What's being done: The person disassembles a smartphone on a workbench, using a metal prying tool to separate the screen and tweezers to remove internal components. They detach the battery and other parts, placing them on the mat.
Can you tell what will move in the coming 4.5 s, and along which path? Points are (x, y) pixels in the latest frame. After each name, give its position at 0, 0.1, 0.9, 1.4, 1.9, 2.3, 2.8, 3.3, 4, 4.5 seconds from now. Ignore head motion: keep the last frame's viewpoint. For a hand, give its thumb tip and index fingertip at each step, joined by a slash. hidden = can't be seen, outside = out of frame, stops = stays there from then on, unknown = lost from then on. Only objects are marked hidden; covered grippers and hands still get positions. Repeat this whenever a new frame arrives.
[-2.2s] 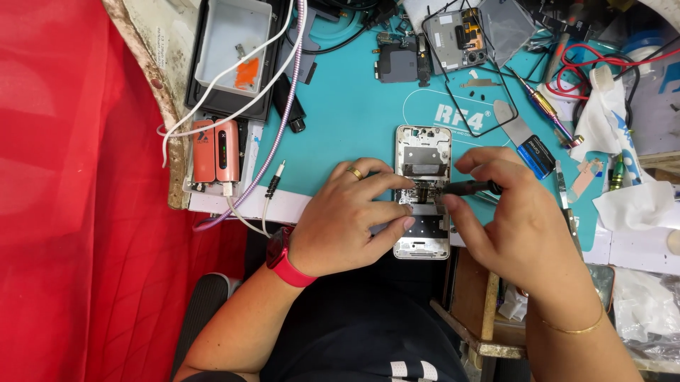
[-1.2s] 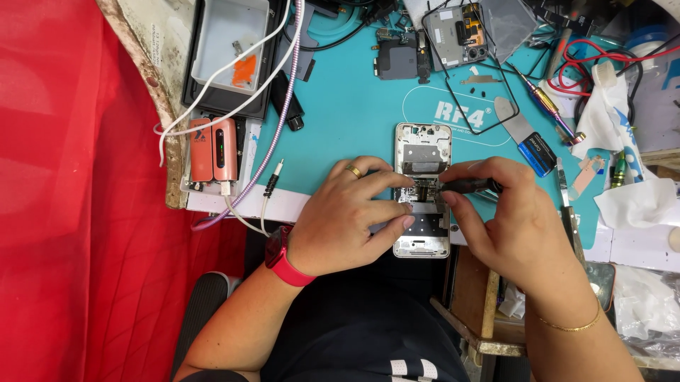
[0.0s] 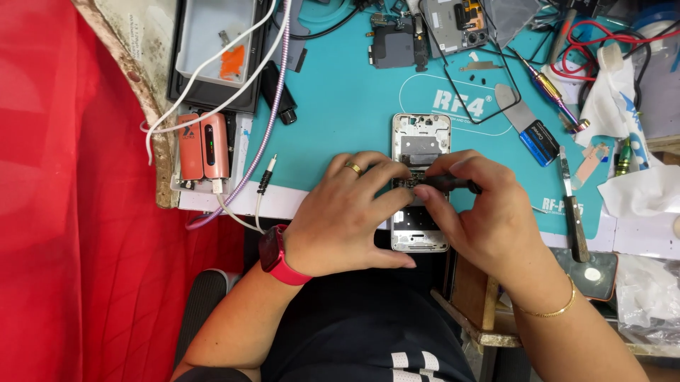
silver flip phone chassis: (421, 183) (421, 182) (422, 176) (421, 176) (423, 175) (424, 177) (426, 180) (422, 176) (431, 177) (494, 165)
dark grey precision screwdriver: (444, 184) (457, 178) (463, 173) (445, 178) (430, 180) (431, 180) (619, 168) (617, 203) stops
curved metal tweezers: hidden hidden hidden hidden (529, 201) (529, 201) (529, 201) (498, 191) (462, 273) (651, 186)
left hand: (416, 264)/(408, 197) (411, 262)/(407, 197) (413, 252)/(401, 201) (413, 253)/(398, 204) (421, 248)/(406, 203) (421, 252)/(406, 204) (410, 218)/(403, 190) (379, 199)/(396, 201) (373, 182)/(388, 165) (446, 212)/(436, 136)
right hand: (425, 191)/(454, 182) (436, 186)/(475, 167) (440, 180)/(479, 164) (424, 182)/(451, 181) (428, 186)/(437, 173) (438, 186)/(435, 170) (630, 185)/(641, 143) (514, 194)/(503, 178) (467, 241)/(455, 228) (586, 174)/(589, 181)

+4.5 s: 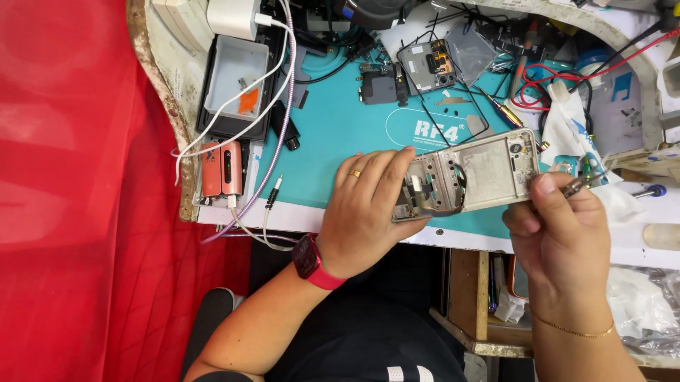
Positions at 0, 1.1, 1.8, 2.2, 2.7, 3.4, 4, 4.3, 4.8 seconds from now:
silver flip phone chassis: (463, 177) (420, 192) (449, 197) (433, 191) (438, 212) (447, 218) (430, 221) (448, 260) (447, 266)
curved metal tweezers: (579, 184) (504, 189) (493, 239) (520, 221) (490, 214) (506, 214) (506, 205) (463, 207) (462, 212)
left hand: (428, 220)/(411, 153) (441, 229)/(414, 152) (443, 222)/(449, 163) (438, 230)/(434, 156) (429, 238)/(450, 177) (427, 226)/(402, 166) (411, 204)/(404, 148) (436, 255)/(453, 224) (434, 257)/(445, 230)
right hand: (541, 182)/(544, 188) (480, 202)/(467, 195) (460, 228)/(468, 231) (495, 224)/(494, 210) (471, 230)/(463, 217) (470, 217)/(469, 218) (485, 201)/(479, 219) (455, 210)/(436, 212) (452, 240)/(435, 223)

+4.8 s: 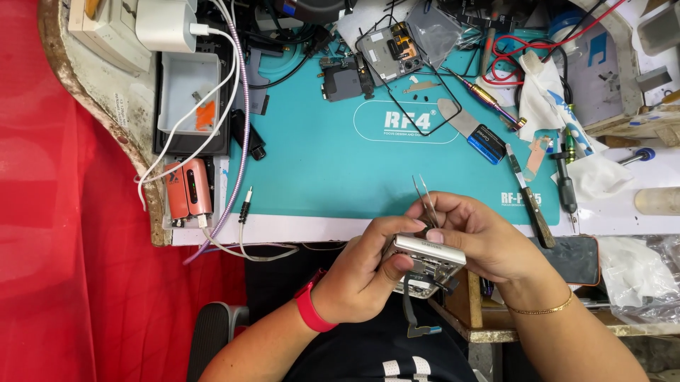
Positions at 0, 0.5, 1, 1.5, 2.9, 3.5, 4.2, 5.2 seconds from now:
silver flip phone chassis: (424, 265) (430, 274) (414, 265) (390, 231) (402, 253) (404, 253) (403, 247) (402, 223)
curved metal tweezers: (429, 210) (445, 197) (441, 193) (456, 240) (448, 219) (449, 217) (447, 218) (445, 198)
left hand: (406, 260)/(417, 228) (394, 258)/(427, 237) (405, 255)/(416, 232) (384, 246)/(374, 219) (410, 248)/(396, 228) (411, 248)/(396, 227) (409, 244)/(395, 222) (373, 219)/(374, 174)
right hand: (428, 236)/(411, 219) (432, 222)/(421, 205) (421, 215)/(420, 197) (435, 247)/(450, 223) (422, 247)/(439, 226) (425, 245)/(439, 229) (428, 243)/(438, 224) (427, 212)/(433, 216)

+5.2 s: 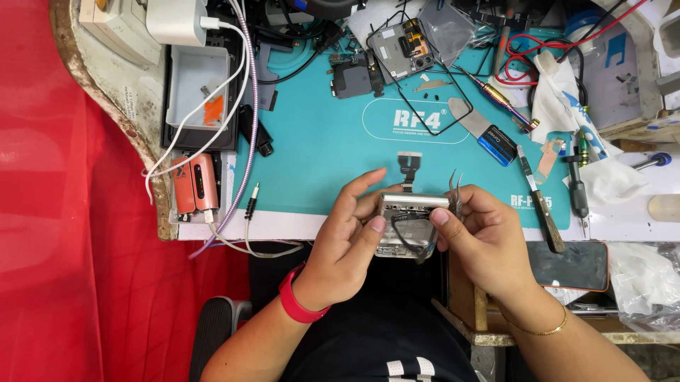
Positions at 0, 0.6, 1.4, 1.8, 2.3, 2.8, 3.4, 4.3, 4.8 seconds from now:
silver flip phone chassis: (410, 224) (413, 218) (391, 184) (388, 181) (387, 185) stops
curved metal tweezers: (455, 199) (464, 196) (467, 172) (460, 171) (497, 166) (460, 221) (445, 227) (458, 227) (465, 219)
left hand: (382, 219)/(384, 173) (406, 220)/(399, 179) (382, 170)/(401, 151) (386, 196)/(398, 194) (393, 214)/(405, 199) (387, 210)/(403, 200) (390, 209)/(403, 199) (387, 208)/(404, 199) (209, 130)/(220, 135)
right hand: (435, 213)/(442, 217) (442, 211)/(446, 212) (465, 173)/(455, 154) (462, 175)/(458, 164) (495, 189)/(495, 170) (452, 211)/(446, 201) (436, 218)/(425, 208) (445, 219)/(436, 207) (454, 207)/(445, 199)

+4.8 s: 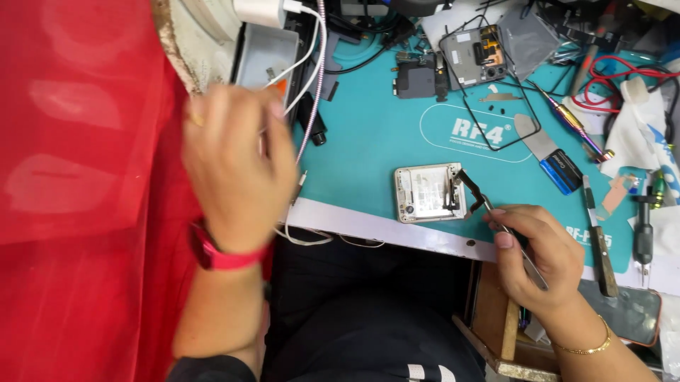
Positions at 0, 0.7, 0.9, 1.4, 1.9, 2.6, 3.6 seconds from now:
left hand: (279, 115)/(287, 121) (263, 85)/(269, 90) (262, 82)/(273, 82) (257, 77)/(278, 66) (256, 82)/(281, 56) (255, 87)/(275, 63) (262, 87)/(274, 77)

